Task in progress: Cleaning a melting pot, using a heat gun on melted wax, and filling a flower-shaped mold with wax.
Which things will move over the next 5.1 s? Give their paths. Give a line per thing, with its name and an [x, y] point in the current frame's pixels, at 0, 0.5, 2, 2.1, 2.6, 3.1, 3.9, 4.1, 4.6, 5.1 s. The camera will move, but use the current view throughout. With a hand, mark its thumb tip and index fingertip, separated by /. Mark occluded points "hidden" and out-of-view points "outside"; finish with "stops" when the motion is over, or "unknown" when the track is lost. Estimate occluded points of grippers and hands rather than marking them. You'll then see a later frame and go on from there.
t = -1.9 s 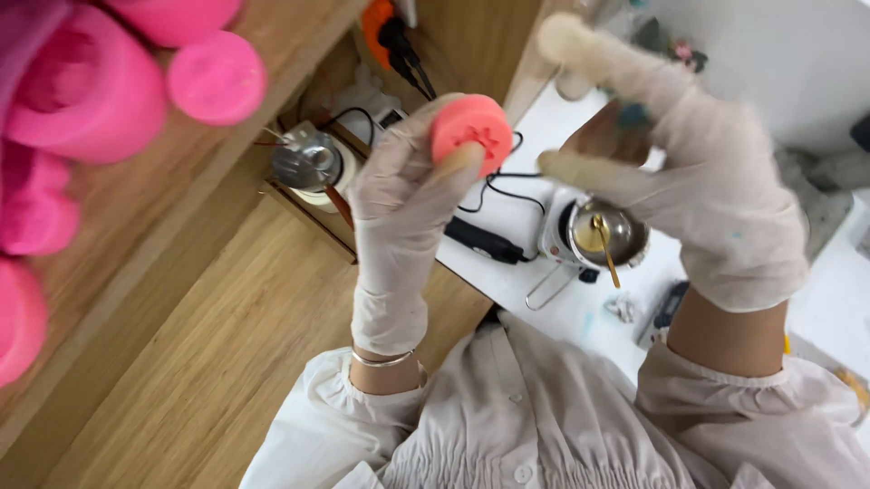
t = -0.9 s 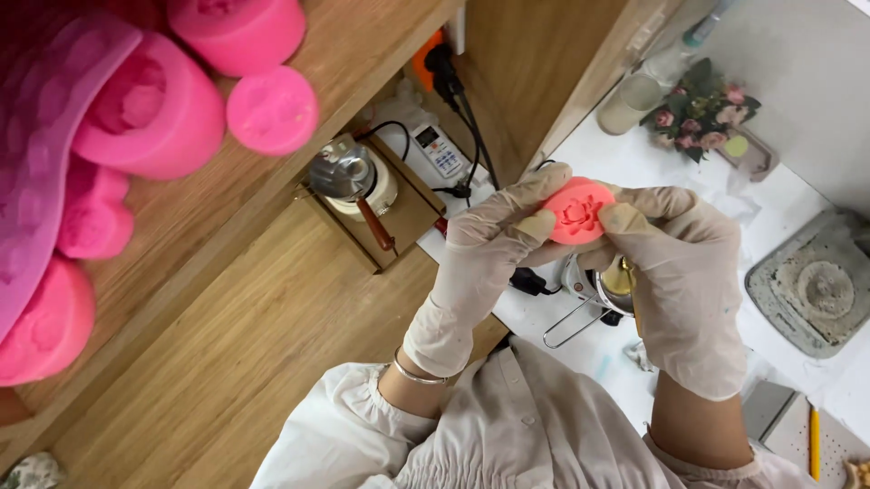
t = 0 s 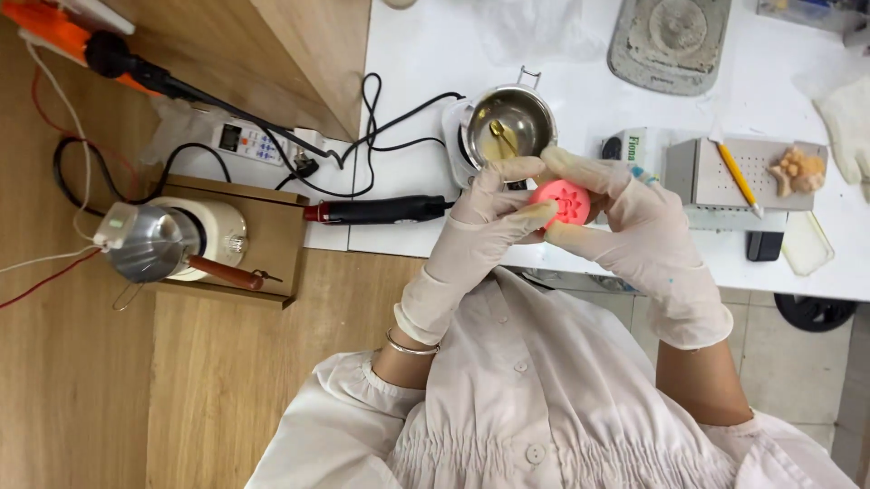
small coral-pink flower mold: [560, 205] [575, 160] [632, 183] [679, 199] [802, 228] [716, 203] [693, 205] stops
yellow craft knife: [735, 174] [735, 174] [735, 174] [735, 174] [723, 214] [688, 208] [749, 193] [743, 187] [748, 196] [748, 196]
steel melting pot: [510, 130] [510, 130] [510, 130] [510, 130] [510, 130] [510, 130] [510, 130] [510, 130] [510, 130] [491, 139]
left hand: [544, 208]/[536, 165] [470, 199]/[438, 183] [482, 145]/[463, 129] [552, 125]/[546, 101] [721, 192]/[741, 181] [684, 191]/[696, 185] [730, 172]/[773, 120] [583, 164]/[599, 124] [455, 212]/[453, 219] [492, 204]/[489, 226]
right hand: [551, 229]/[557, 160] [571, 166]/[588, 133] [627, 182]/[672, 148] [667, 198]/[713, 175] [792, 224]/[840, 197] [709, 213]/[747, 172] [754, 222]/[746, 221] [742, 214]/[751, 226] [775, 193]/[772, 196] [521, 160]/[516, 157]

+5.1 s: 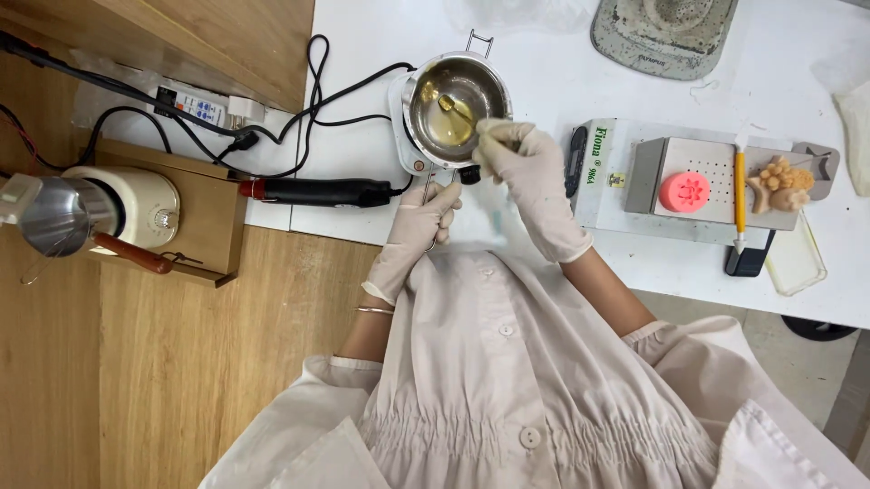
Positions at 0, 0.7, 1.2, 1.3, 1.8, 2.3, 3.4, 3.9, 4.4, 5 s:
steel melting pot: [457, 109] [464, 116] [455, 116] [454, 116] [450, 112] [449, 109] [479, 118] [458, 118] stops
long gold spoon: [466, 118] [509, 133] [554, 143] [587, 150] [746, 207] [749, 208] [517, 141] [568, 142] [756, 211] [765, 224]
left hand: [455, 185]/[453, 209] [460, 194]/[453, 214] [456, 192]/[453, 212] [454, 192]/[452, 212] [449, 186]/[446, 208] [451, 184]/[448, 207] [471, 196]/[455, 217] [457, 194]/[454, 216] stops
right hand: [483, 139]/[481, 134] [545, 111]/[521, 123] [625, 123]/[585, 131] [673, 135]/[627, 140] [849, 220]/[803, 219] [820, 225]/[783, 220] [559, 118]/[535, 131] [641, 127]/[599, 135] [855, 230]/[811, 217] [839, 245]/[801, 233]

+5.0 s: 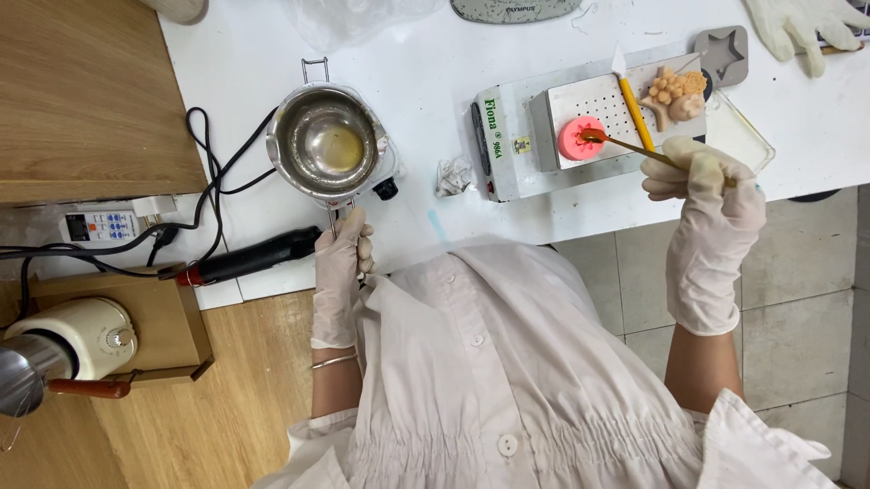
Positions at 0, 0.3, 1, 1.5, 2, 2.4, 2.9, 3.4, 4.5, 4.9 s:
steel melting pot: [326, 141] [327, 141] [353, 141] [353, 141] [337, 144] [332, 144] [332, 143] [331, 144] [364, 145] [342, 148]
long gold spoon: [646, 152] [639, 156] [394, 131] [407, 148] [484, 138] [653, 147] [660, 155] [656, 158] [411, 156] [444, 160]
left hand: [359, 211]/[364, 233] [360, 212]/[364, 235] [374, 214]/[371, 240] [378, 218]/[373, 242] [369, 214]/[372, 240] [363, 211]/[367, 236] [364, 211]/[365, 236] [363, 214]/[365, 238] [383, 222]/[376, 247] [370, 218]/[374, 243]
right hand: [710, 155]/[680, 151] [691, 194]/[677, 175] [420, 113]/[409, 116] [442, 114]/[425, 134] [554, 112]/[519, 124] [743, 145]/[693, 143] [732, 156]/[696, 151] [709, 178]/[689, 166] [443, 125]/[428, 141] [499, 133]/[471, 144]

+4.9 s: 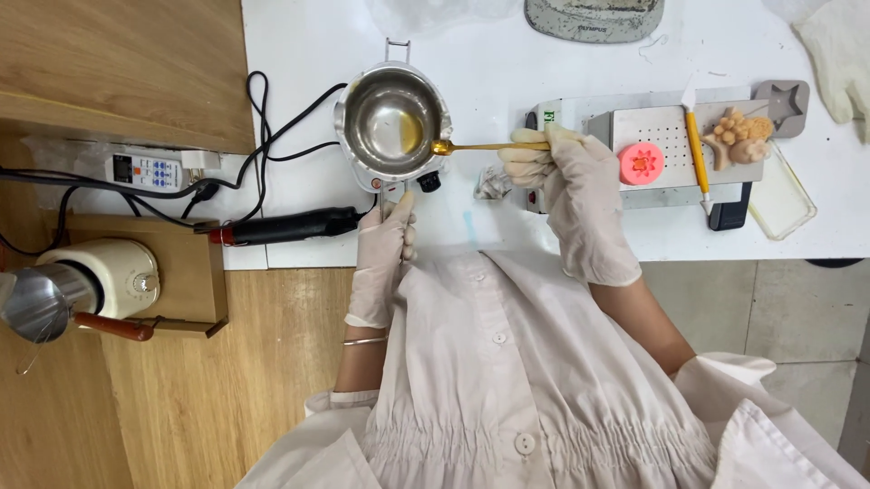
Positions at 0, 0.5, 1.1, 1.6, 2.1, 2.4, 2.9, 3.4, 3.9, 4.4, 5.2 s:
steel melting pot: [394, 121] [385, 120] [386, 120] [386, 119] [406, 125] [413, 125] [405, 125] [389, 127] [385, 127] [384, 127] [410, 129]
long gold spoon: [498, 145] [718, 172] [725, 178] [724, 176] [462, 122] [461, 130] [467, 138] [614, 158] [715, 184] [716, 187] [462, 123]
right hand: [559, 126]/[527, 134] [807, 181]/[758, 174] [794, 179]/[754, 175] [790, 188]/[752, 176] [493, 117]/[477, 113] [495, 106]/[479, 118] [513, 111]/[490, 126] [697, 146]/[653, 150] [803, 185]/[760, 184] [782, 193]/[750, 188] [486, 114]/[471, 112]

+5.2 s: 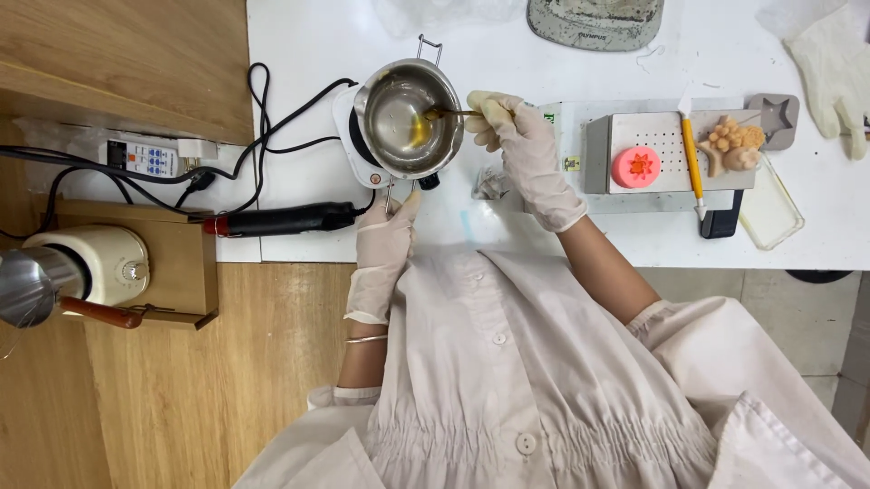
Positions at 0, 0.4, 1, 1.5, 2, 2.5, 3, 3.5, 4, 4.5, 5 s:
steel melting pot: [412, 118] [422, 117] [393, 121] [391, 116] [392, 116] [394, 117] [407, 124] [424, 124] [409, 123] [394, 122] [393, 121]
long gold spoon: [465, 113] [464, 131] [509, 131] [709, 173] [715, 183] [714, 190] [491, 136] [469, 136] [474, 141] [677, 172] [723, 189]
right hand: [490, 104]/[475, 102] [501, 107]/[482, 120] [578, 114]/[539, 121] [798, 177]/[754, 173] [786, 183]/[751, 187] [780, 195]/[745, 191] [542, 129]/[517, 122] [504, 115]/[487, 126] [527, 113]/[501, 127] [756, 166]/[707, 166] [804, 188]/[767, 191]

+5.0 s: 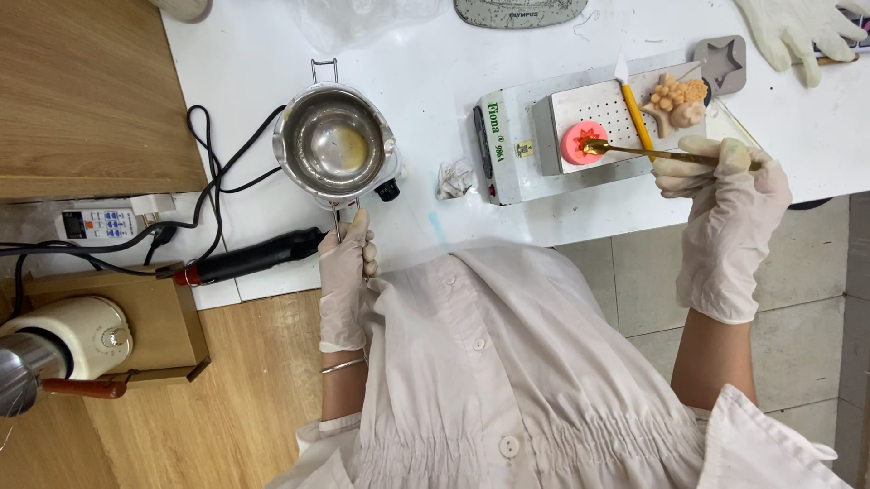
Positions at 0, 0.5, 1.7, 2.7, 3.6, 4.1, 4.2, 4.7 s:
steel melting pot: [333, 143] [332, 142] [363, 142] [337, 144] [340, 145] [342, 145] [341, 147] [362, 151]
long gold spoon: [665, 155] [669, 159] [412, 153] [670, 148] [673, 155] [691, 140] [631, 117] [403, 138]
left hand: [362, 213]/[364, 238] [362, 214]/[363, 239] [382, 219]/[372, 245] [362, 214]/[364, 241] [365, 214]/[366, 241] [368, 216]/[368, 243] [369, 218]/[368, 245] [383, 227]/[376, 254]
right hand: [739, 142]/[707, 149] [732, 150]/[701, 155] [442, 124]/[428, 139] [752, 144]/[714, 142] [734, 156]/[702, 156] [767, 149]/[736, 148] [699, 117]/[664, 119] [432, 136]/[420, 125]

